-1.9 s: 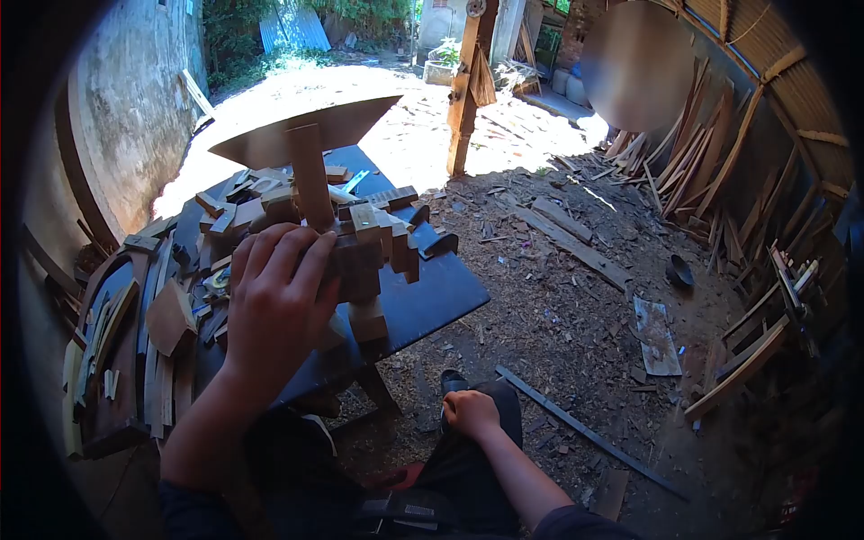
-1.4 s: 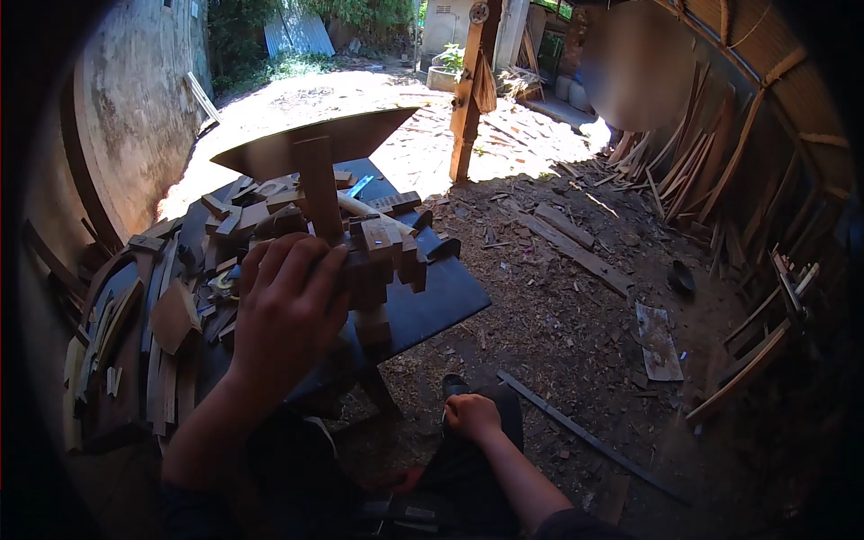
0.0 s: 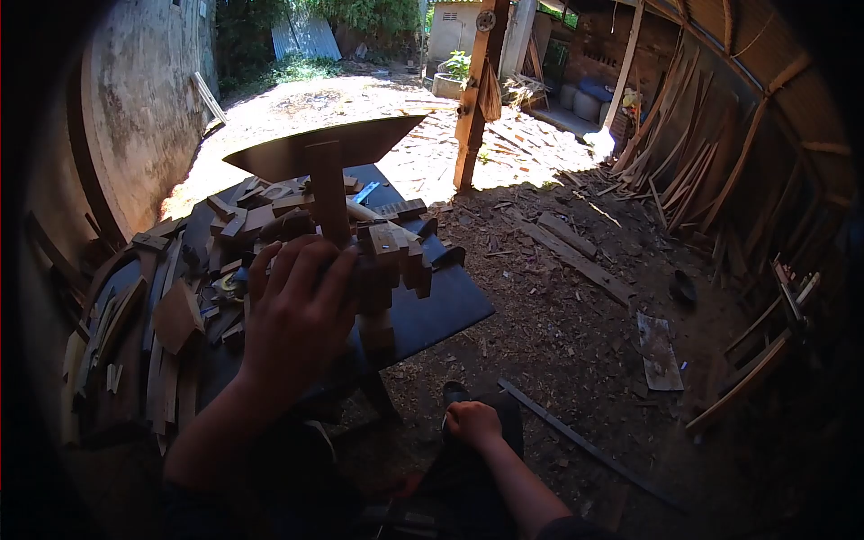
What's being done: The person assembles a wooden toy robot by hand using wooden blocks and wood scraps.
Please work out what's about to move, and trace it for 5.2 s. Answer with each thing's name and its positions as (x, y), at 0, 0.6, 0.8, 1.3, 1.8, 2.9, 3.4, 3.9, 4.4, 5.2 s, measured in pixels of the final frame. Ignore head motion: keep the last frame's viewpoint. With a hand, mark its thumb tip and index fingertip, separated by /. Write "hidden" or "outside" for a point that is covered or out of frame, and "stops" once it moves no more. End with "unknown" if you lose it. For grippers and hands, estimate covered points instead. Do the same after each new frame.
small stepped wooden block: hidden (233, 337) (233, 337) (233, 337) (231, 336) (328, 442) (328, 447) (331, 441) (334, 437) (323, 429)
left hand: (347, 298)/(349, 255) (340, 318)/(342, 266) (340, 396)/(332, 360) (217, 390)/(207, 375) (235, 347)/(224, 338) (311, 447)/(311, 445) (311, 452)/(311, 450) (314, 445)/(315, 446) (317, 442)/(316, 444) (330, 455)/(322, 444)
right hand: (448, 415)/(455, 416) (451, 415)/(455, 413) (448, 413)/(453, 412) (443, 413)/(447, 412) (447, 413)/(450, 413) (324, 470)/(320, 419) (324, 477)/(328, 427) (326, 468)/(333, 424) (327, 465)/(339, 424) (344, 448)/(333, 420)

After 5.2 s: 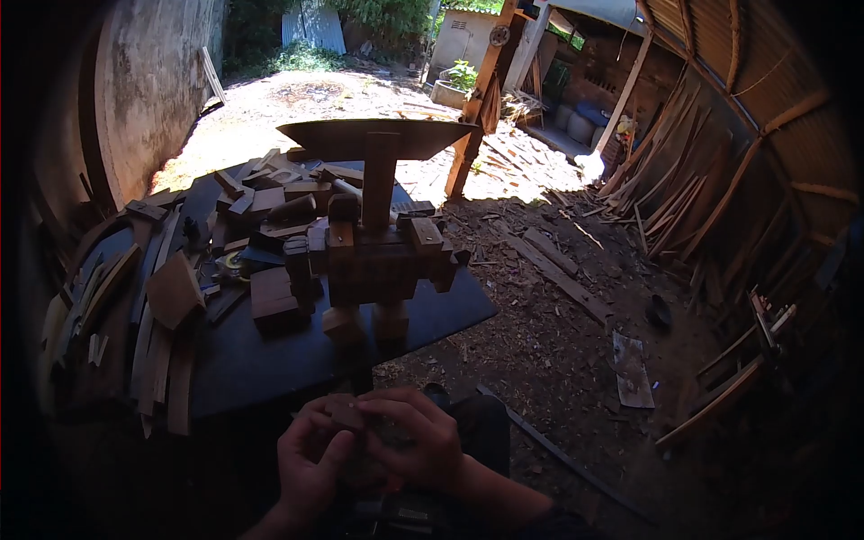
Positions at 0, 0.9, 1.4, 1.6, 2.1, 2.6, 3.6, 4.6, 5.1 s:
wooden toy robot: (375, 266) (375, 266) (375, 266) (375, 266) (376, 260) (374, 261) (363, 271) (356, 280) (365, 266)
small stepped wooden block: (346, 413) (350, 418) (385, 224) (384, 215) (383, 214) (379, 218) (367, 230) (360, 232) (369, 224)
left hand: (353, 439)/(343, 428) (345, 436)/(313, 406) (315, 321)/(290, 277) (336, 281)/(304, 214) (353, 278)/(321, 212) (353, 279)/(324, 214) (338, 290)/(314, 224) (348, 342)/(331, 309) (341, 334)/(332, 306)
right hand: (365, 433)/(362, 402) (369, 433)/(372, 409) (403, 236)/(404, 222) (400, 225)/(402, 211) (395, 224)/(400, 209) (395, 230)/(388, 209) (374, 243)/(359, 225) (353, 270)/(345, 228) (360, 275)/(367, 217)

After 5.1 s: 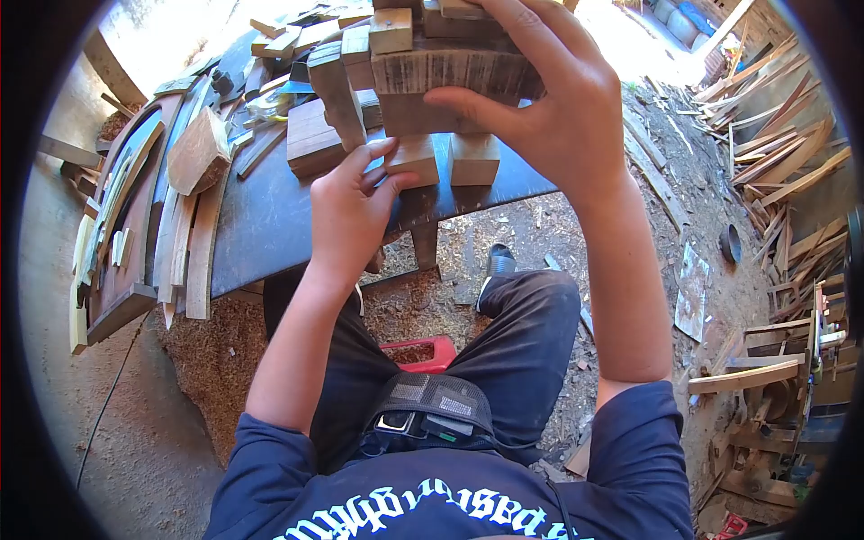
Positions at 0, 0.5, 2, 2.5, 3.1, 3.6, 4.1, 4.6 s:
wooden toy robot: (445, 84) (454, 82) (441, 95) (436, 88) (440, 99) (443, 124) (440, 126) (445, 105)
small stepped wooden block: (462, 8) (477, 5) (439, 17) (439, 17) hidden hidden hidden hidden
left hand: (403, 176)/(394, 139) (403, 177)/(383, 144) (425, 180)/(380, 144) (415, 177)/(381, 140) (400, 174)/(389, 144) (396, 167)/(382, 140) (415, 178)/(392, 135) (402, 177)/(388, 135)
right hand: (441, 82)/outside (445, 81)/outside (570, 256)/(560, 260) (527, 264)/(523, 262) (464, 178)/(473, 120) (466, 168)/(473, 121) (469, 174)/(473, 125) (476, 166)/(479, 118)

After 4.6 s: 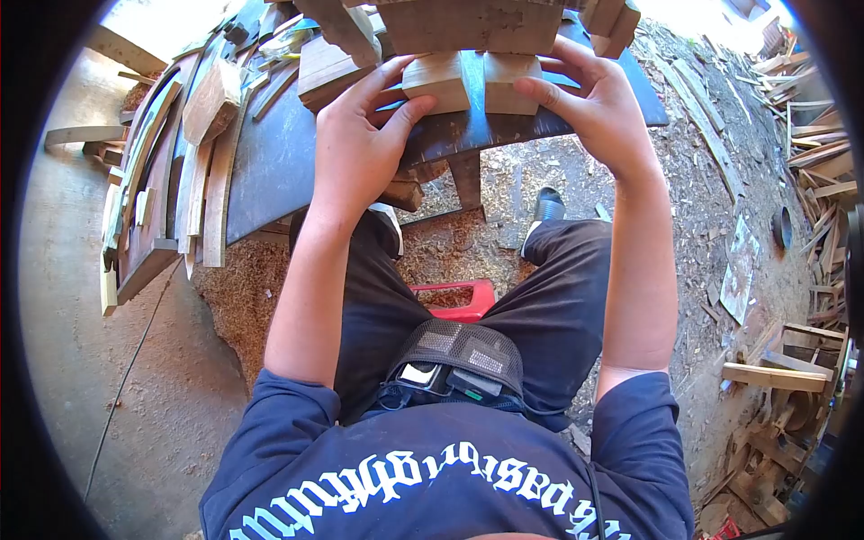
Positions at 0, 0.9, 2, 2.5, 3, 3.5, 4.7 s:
wooden toy robot: (470, 19) (471, 17) (476, 22) (479, 18) outside (477, 1) (451, 22)
left hand: (426, 102)/(409, 58) (430, 98)/(410, 50) (424, 115)/(407, 70) (407, 135)/(406, 115) (424, 140)/(422, 115) (462, 108)/(406, 43) (451, 95)/(407, 58)
right hand: (514, 88)/(516, 37) (507, 92)/(512, 47) (509, 90)/(513, 48) (513, 86)/(512, 44) (511, 74)/(517, 45) (507, 74)/(509, 44) (497, 97)/(521, 66)

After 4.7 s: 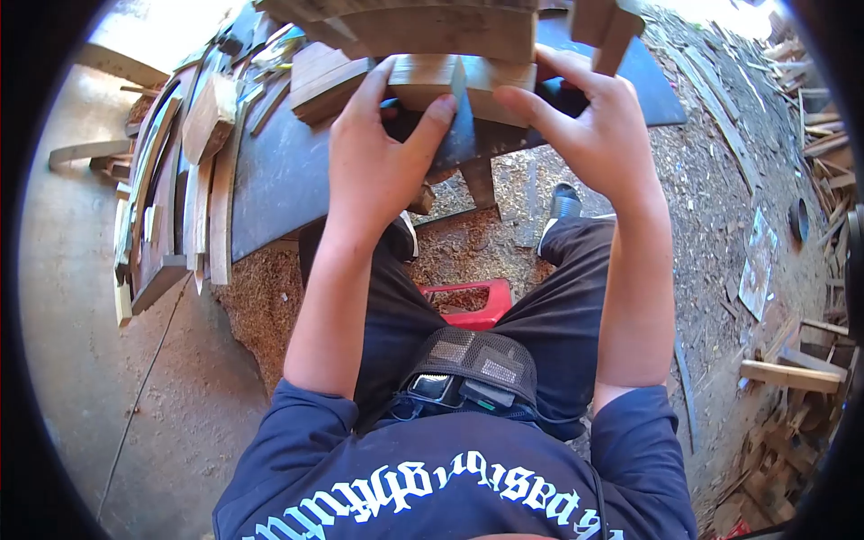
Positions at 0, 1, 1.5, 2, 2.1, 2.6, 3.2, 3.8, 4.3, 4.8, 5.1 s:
wooden toy robot: (443, 22) (462, 11) (395, 62) (357, 49) (353, 46) (321, 17) (295, 17) (374, 43) outside outside outside
left hand: (449, 102)/(400, 63) (428, 96)/(380, 47) (475, 149)/(442, 94) (462, 140)/(430, 105) (462, 138)/(433, 100) (489, 151)/(451, 103) (457, 199)/(407, 102) (473, 165)/(446, 96) (470, 187)/(448, 136) (405, 117)/(381, 74) (435, 97)/(406, 51)
right hand: (498, 102)/(525, 65) (506, 146)/(528, 94) (512, 134)/(508, 110) (542, 120)/(536, 107) (540, 107)/(533, 98) (546, 90)/(540, 84) (539, 103)/(539, 80) (518, 104)/(525, 69) (508, 109)/(531, 44) (481, 72)/(506, 15) (512, 28)/(519, 21)

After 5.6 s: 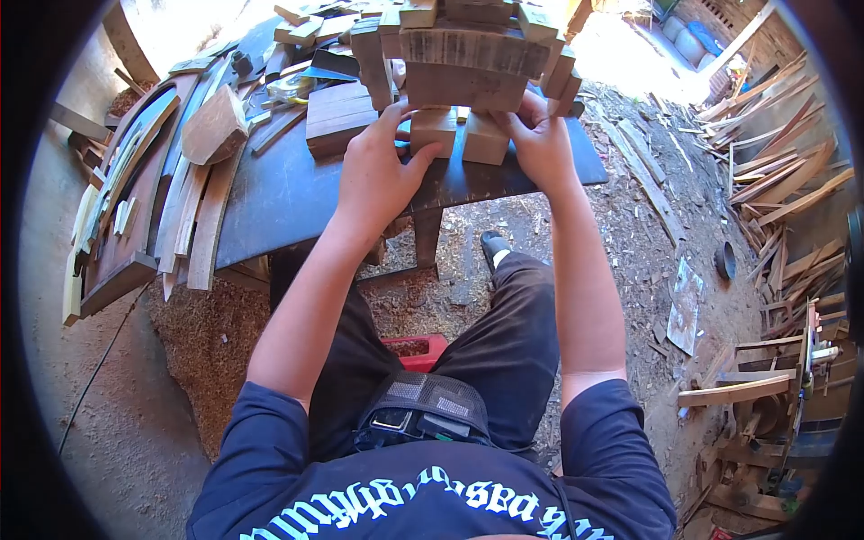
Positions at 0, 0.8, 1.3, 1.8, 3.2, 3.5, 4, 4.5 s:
wooden toy robot: (470, 65) (482, 67) (480, 68) (480, 70) (460, 81) (457, 82) (464, 79) (466, 72)
left hand: (435, 145)/(416, 106) (421, 145)/(408, 115) (424, 146)/(410, 116) (424, 147)/(410, 109) (426, 156)/(414, 123) (427, 156)/(413, 130) (431, 158)/(406, 121) (431, 154)/(404, 113)
right hand: (492, 103)/(490, 97) (494, 101)/(490, 98) (495, 104)/(494, 102) (495, 107)/(497, 103) (486, 110)/(490, 105) (489, 113)/(491, 108) (489, 121)/(491, 110) (496, 127)/(509, 97)

